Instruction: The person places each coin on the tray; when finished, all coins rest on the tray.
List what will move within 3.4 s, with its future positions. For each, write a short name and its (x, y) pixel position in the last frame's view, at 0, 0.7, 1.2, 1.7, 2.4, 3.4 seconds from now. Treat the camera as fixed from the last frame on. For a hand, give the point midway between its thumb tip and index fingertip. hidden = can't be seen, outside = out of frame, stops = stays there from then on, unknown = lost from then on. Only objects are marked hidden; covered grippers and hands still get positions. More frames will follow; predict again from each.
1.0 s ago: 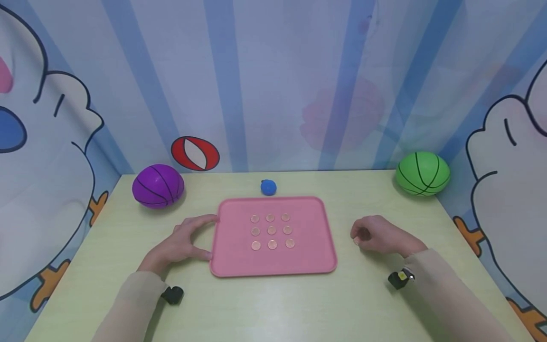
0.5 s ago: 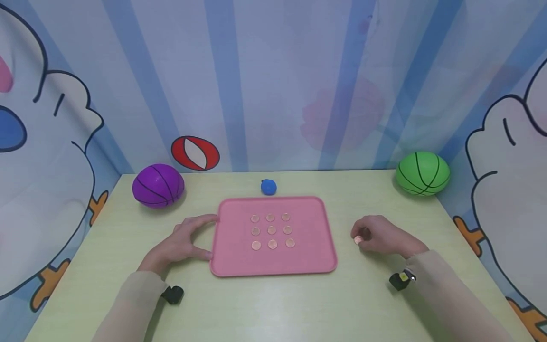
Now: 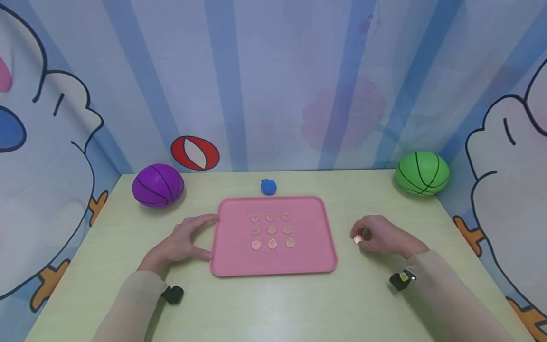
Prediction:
small copper coin: (357, 239) (359, 239) (356, 237) (330, 232) (289, 238) (261, 258)
right hand: (348, 236) (349, 234) (346, 233) (325, 229) (285, 235) (261, 252)

